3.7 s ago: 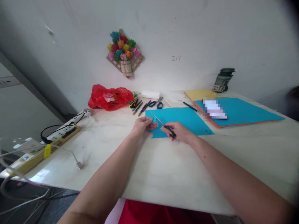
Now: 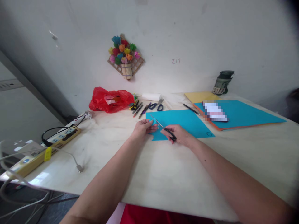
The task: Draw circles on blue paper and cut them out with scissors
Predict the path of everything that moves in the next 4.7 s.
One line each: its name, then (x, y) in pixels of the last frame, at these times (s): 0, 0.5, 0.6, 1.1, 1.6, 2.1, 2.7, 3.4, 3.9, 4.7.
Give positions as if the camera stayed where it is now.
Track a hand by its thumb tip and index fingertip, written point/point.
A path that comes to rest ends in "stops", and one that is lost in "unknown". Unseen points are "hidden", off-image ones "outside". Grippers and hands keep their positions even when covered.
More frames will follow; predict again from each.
black-handled scissors: (165, 129) (165, 129) (165, 129) (168, 127) (169, 121) (170, 120) (169, 123) (169, 128) stops
small blue paper circle: (155, 123) (154, 122) (154, 122) (154, 121) (160, 125) (161, 127) (159, 125) stops
left hand: (155, 121)/(153, 123) (154, 121)/(152, 122) (154, 121)/(152, 122) (154, 121)/(153, 120) (158, 124)/(156, 125) (158, 120)/(159, 127) (160, 124)/(156, 125) stops
right hand: (162, 132)/(165, 135) (161, 132)/(164, 135) (161, 132)/(164, 135) (166, 128)/(165, 134) (165, 128)/(165, 122) (165, 127)/(166, 120) (166, 126)/(165, 127) (166, 130)/(168, 135) (164, 131)/(166, 135) (164, 133)/(166, 135)

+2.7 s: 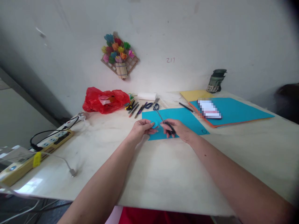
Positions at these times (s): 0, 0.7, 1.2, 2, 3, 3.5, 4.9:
black-handled scissors: (165, 123) (164, 127) stops
right hand: (162, 125)/(161, 126) (161, 129)/(164, 134) (160, 131)/(162, 134) stops

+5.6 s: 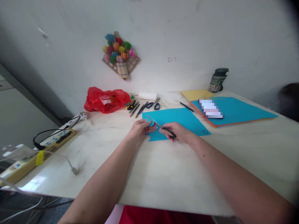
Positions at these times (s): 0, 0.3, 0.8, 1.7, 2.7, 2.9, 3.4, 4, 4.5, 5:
right hand: (161, 131)/(163, 134) (161, 131)/(164, 134) (161, 131)/(164, 135) (164, 130)/(162, 130) (164, 132)/(162, 134) (164, 132)/(162, 134) (163, 131)/(162, 135) (163, 132)/(162, 135) (162, 132)/(162, 134) (163, 129)/(162, 127)

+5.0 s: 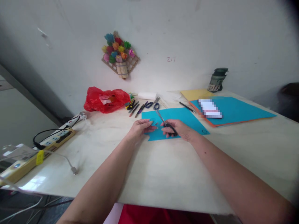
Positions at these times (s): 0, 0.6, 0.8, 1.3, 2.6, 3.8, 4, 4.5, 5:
black-handled scissors: (165, 123) (167, 118) (165, 121) (169, 117) (167, 118) (168, 118) (167, 118) (169, 116) (166, 118)
small blue paper circle: (154, 124) (159, 125) (160, 129) (160, 126) (158, 126) (159, 126) (159, 126) (159, 126) (157, 125)
left hand: (152, 123)/(152, 122) (157, 122)/(160, 126) (159, 126)/(156, 127) (158, 124)/(156, 126) (156, 123)/(156, 125) (158, 125)/(155, 125) (160, 128)/(156, 128) (157, 124)/(155, 127) (159, 126)/(158, 126)
right hand: (162, 129)/(161, 127) (161, 124)/(163, 118) (161, 127)/(161, 120) (162, 124)/(164, 117) (161, 125)/(164, 118) (162, 123)/(164, 116) (162, 125)/(163, 117) (162, 123)/(165, 116) (161, 125)/(163, 118)

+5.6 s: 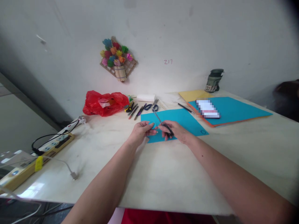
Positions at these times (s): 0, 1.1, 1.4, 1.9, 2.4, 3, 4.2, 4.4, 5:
black-handled scissors: (163, 124) (164, 129) (163, 129) (163, 129) (162, 129) (165, 125) (169, 118) (167, 118) (163, 121)
right hand: (160, 127)/(159, 129) (161, 131)/(161, 135) (161, 132)/(162, 136) (160, 133)/(160, 134) (160, 133)/(160, 134) (162, 129)/(162, 130) (162, 123)/(164, 118) (162, 123)/(163, 118) (159, 128)/(159, 122)

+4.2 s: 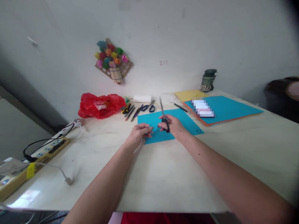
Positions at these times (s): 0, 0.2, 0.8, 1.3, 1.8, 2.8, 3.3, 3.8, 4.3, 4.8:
black-handled scissors: (165, 119) (163, 119) (159, 122) (160, 127) (160, 129) (164, 125) (154, 120) (134, 120) (130, 127) (125, 130)
small blue paper circle: (155, 128) (154, 127) (153, 126) (149, 123) (147, 123) (143, 120) (138, 120) (136, 112) (134, 121) (129, 124)
left hand: (153, 128)/(150, 129) (151, 126)/(151, 128) (151, 126)/(150, 127) (148, 123)/(145, 125) (147, 122)/(144, 125) (142, 119)/(141, 122) (136, 117)/(135, 120) (134, 109)/(134, 113) (135, 118)/(132, 120) (129, 121)/(127, 123)
right hand: (158, 124)/(160, 119) (158, 124)/(159, 119) (155, 130)/(155, 124) (157, 131)/(157, 132) (157, 133)/(157, 134) (160, 129)/(160, 122) (151, 123)/(154, 123) (141, 123)/(138, 121) (148, 128)/(147, 130) (140, 132)/(139, 129)

